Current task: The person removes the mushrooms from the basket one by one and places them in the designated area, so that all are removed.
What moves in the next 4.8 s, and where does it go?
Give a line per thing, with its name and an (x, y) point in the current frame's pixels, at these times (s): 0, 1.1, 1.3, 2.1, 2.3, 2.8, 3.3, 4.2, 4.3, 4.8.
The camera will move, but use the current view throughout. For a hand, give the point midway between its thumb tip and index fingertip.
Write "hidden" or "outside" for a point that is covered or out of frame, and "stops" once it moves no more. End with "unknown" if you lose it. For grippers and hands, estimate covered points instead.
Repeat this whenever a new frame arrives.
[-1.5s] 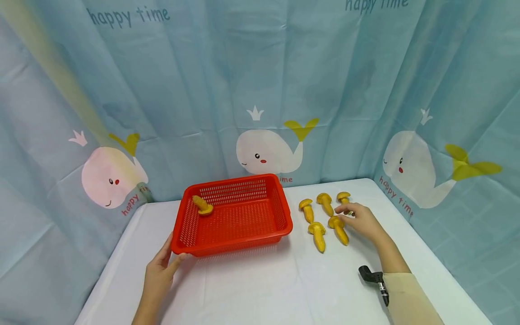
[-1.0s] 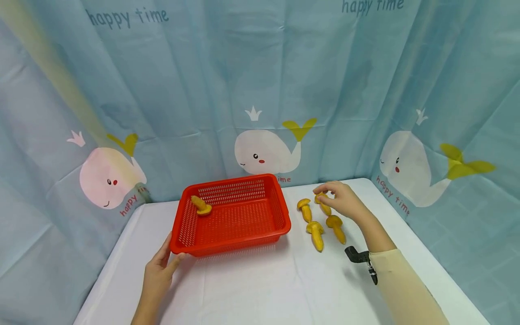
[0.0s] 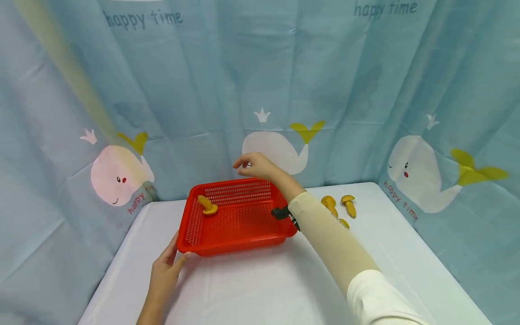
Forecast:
yellow toy mushroom: (207, 206) (207, 206) (207, 206) (207, 212) (207, 212) (208, 212) (212, 212) (211, 196) (212, 195) (217, 196)
right hand: (229, 170) (204, 199) (203, 202) (205, 205) (206, 207) (206, 211) (207, 208) (206, 191) (206, 190) (213, 189)

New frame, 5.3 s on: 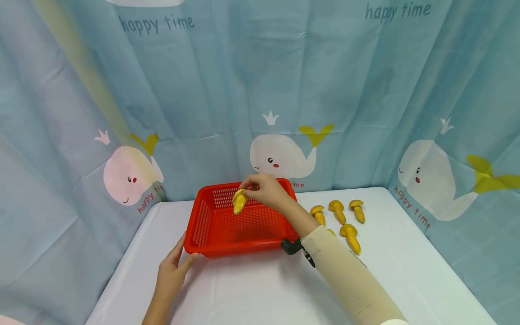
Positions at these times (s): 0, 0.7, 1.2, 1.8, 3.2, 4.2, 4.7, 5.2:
yellow toy mushroom: (239, 201) (260, 209) (277, 220) (296, 226) (334, 225) (357, 220) (363, 223) (367, 228)
right hand: (236, 193) (257, 200) (274, 208) (297, 214) (335, 215) (359, 212) (365, 214) (368, 219)

